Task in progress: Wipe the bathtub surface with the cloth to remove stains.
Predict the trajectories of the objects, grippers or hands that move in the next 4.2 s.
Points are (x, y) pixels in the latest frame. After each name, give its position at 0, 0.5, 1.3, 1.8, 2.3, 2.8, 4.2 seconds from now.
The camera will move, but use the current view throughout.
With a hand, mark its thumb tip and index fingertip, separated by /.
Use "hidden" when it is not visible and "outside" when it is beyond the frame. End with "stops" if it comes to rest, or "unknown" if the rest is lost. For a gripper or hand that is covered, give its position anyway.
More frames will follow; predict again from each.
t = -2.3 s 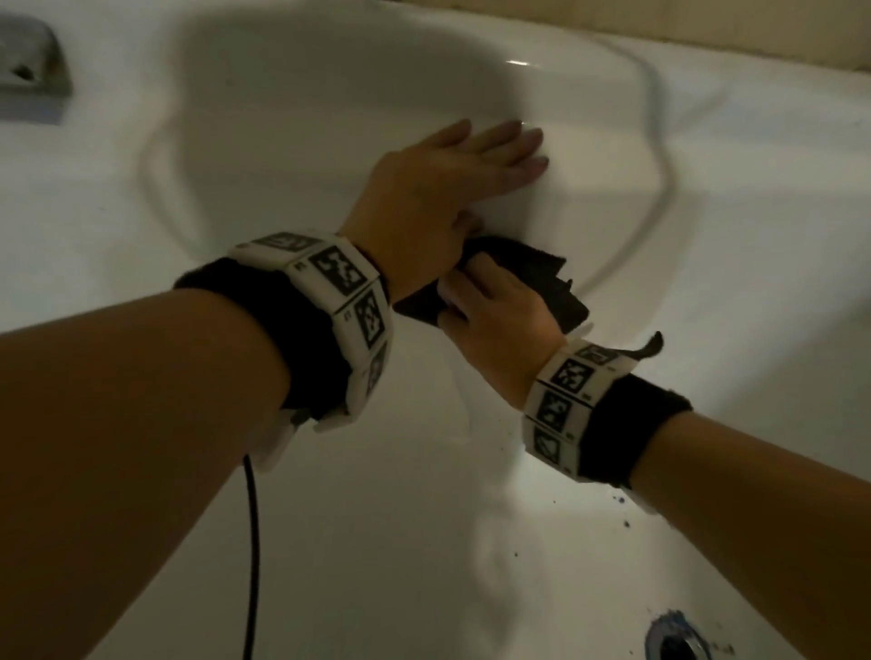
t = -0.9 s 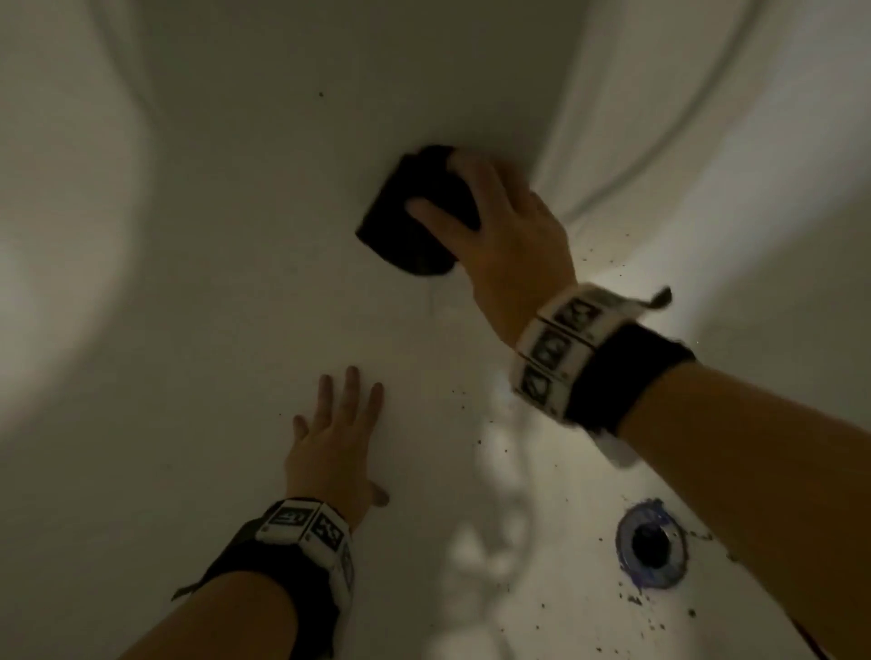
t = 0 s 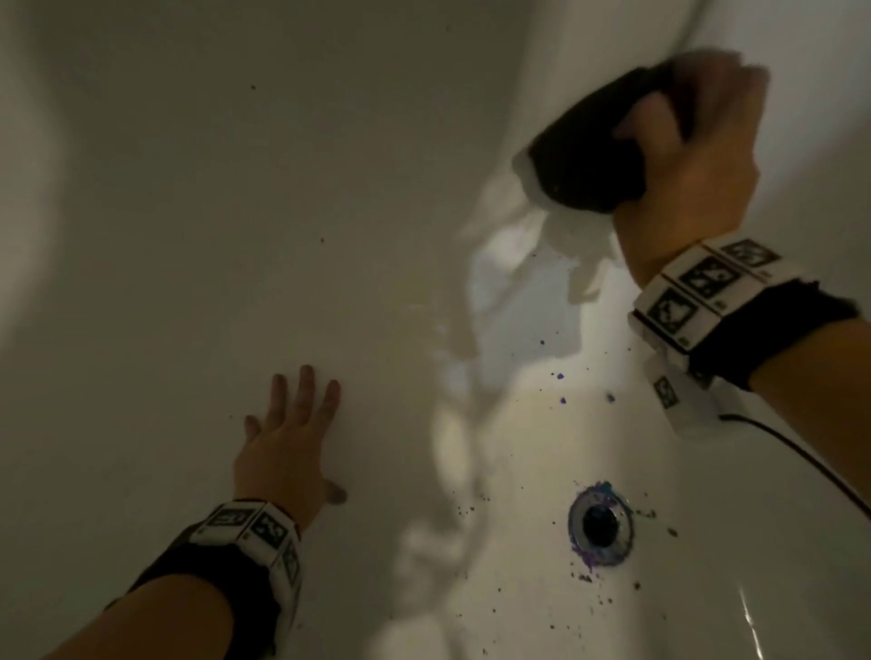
dark cleaning cloth: (599, 143) (543, 356) (604, 418) (367, 549) (567, 472) outside (461, 610)
left hand: (348, 490)/(328, 373) (348, 490)/(326, 372) (349, 493)/(332, 373) (349, 489)/(332, 373) (346, 491)/(335, 374) (213, 575)/(262, 439) (287, 658)/(331, 501)
right hand: (623, 114)/(627, 77) (553, 377)/(538, 324) (619, 441)/(611, 389) (387, 557)/(395, 523) (570, 491)/(592, 450) outside (450, 622)/(449, 574)

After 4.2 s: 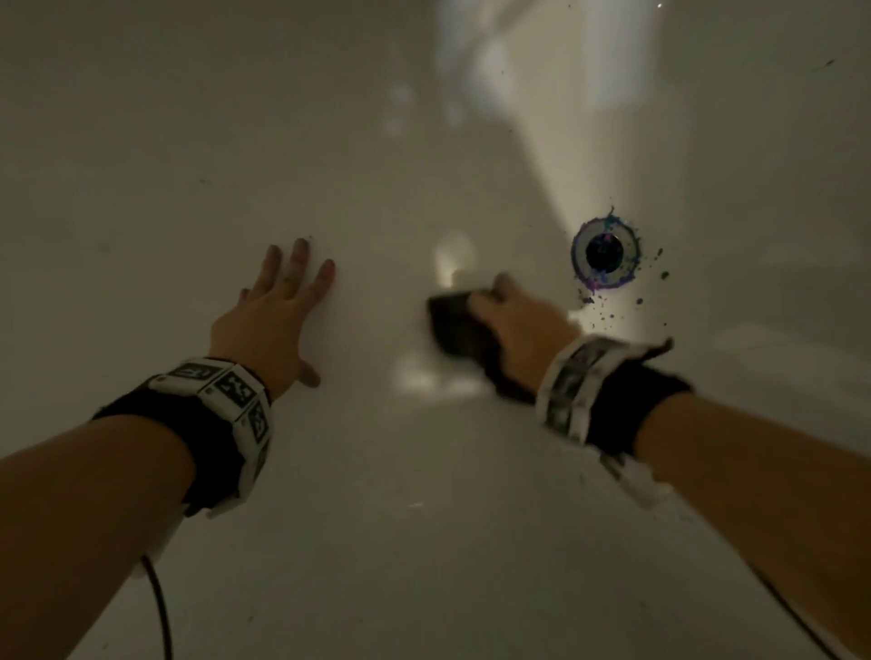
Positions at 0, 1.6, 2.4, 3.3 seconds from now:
dark cleaning cloth: (465, 331) (692, 486) (680, 551) (647, 180)
left hand: (319, 381)/(326, 254) (318, 380)/(323, 253) (317, 381)/(321, 252) (317, 380)/(306, 248)
right hand: (455, 337)/(452, 307) (655, 453)/(654, 428) (673, 507)/(629, 494) (655, 209)/(666, 157)

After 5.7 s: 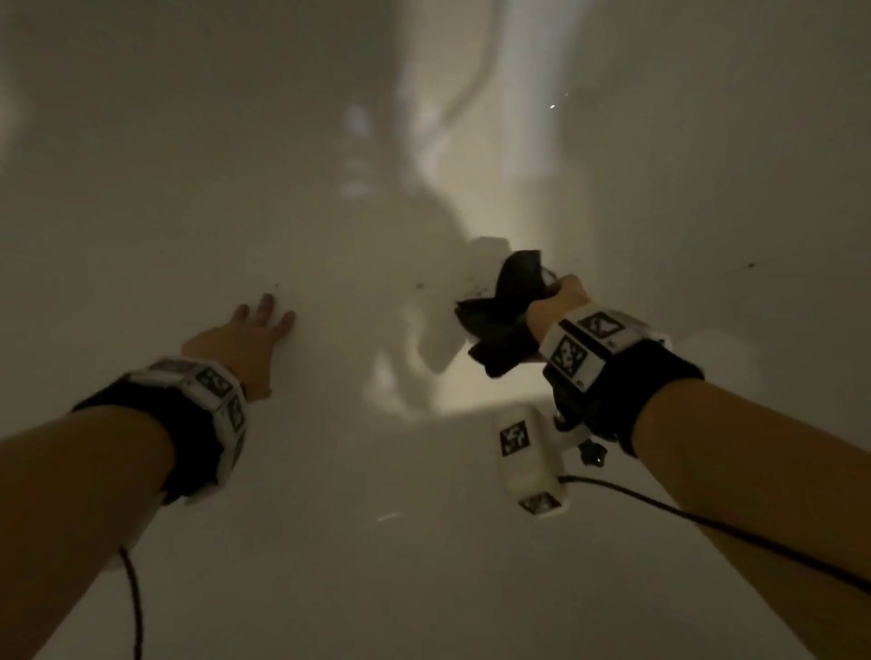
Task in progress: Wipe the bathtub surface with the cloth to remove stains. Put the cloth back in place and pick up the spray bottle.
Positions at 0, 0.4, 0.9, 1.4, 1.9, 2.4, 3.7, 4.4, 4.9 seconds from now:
dark cleaning cloth: (504, 316) (796, 399) hidden hidden hidden hidden hidden hidden hidden
left hand: (282, 388)/(291, 306) (734, 178)/(606, 266) unknown
right hand: (533, 298)/(536, 284) (640, 342)/(648, 268) unknown

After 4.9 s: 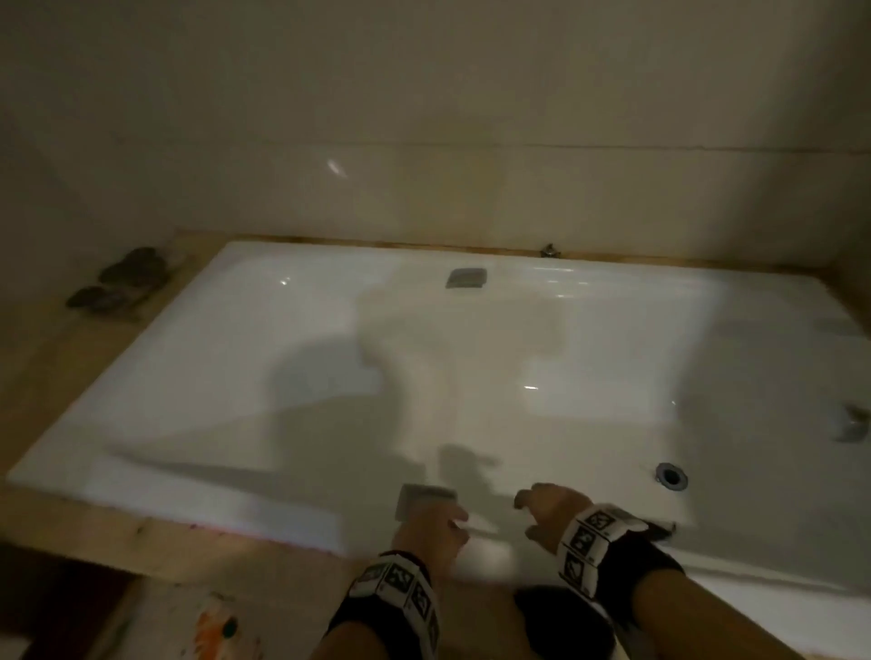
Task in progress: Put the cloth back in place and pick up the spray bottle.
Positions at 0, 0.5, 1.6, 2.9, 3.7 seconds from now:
white spray bottle: hidden hidden outside (449, 543) (458, 578)
left hand: (468, 531)/(473, 523) outside outside (425, 498)/(434, 492) (445, 561)/(432, 551)
right hand: (526, 529)/(514, 499) (81, 392)/(97, 384) outside (469, 526)/(478, 509) (485, 548)/(497, 524)

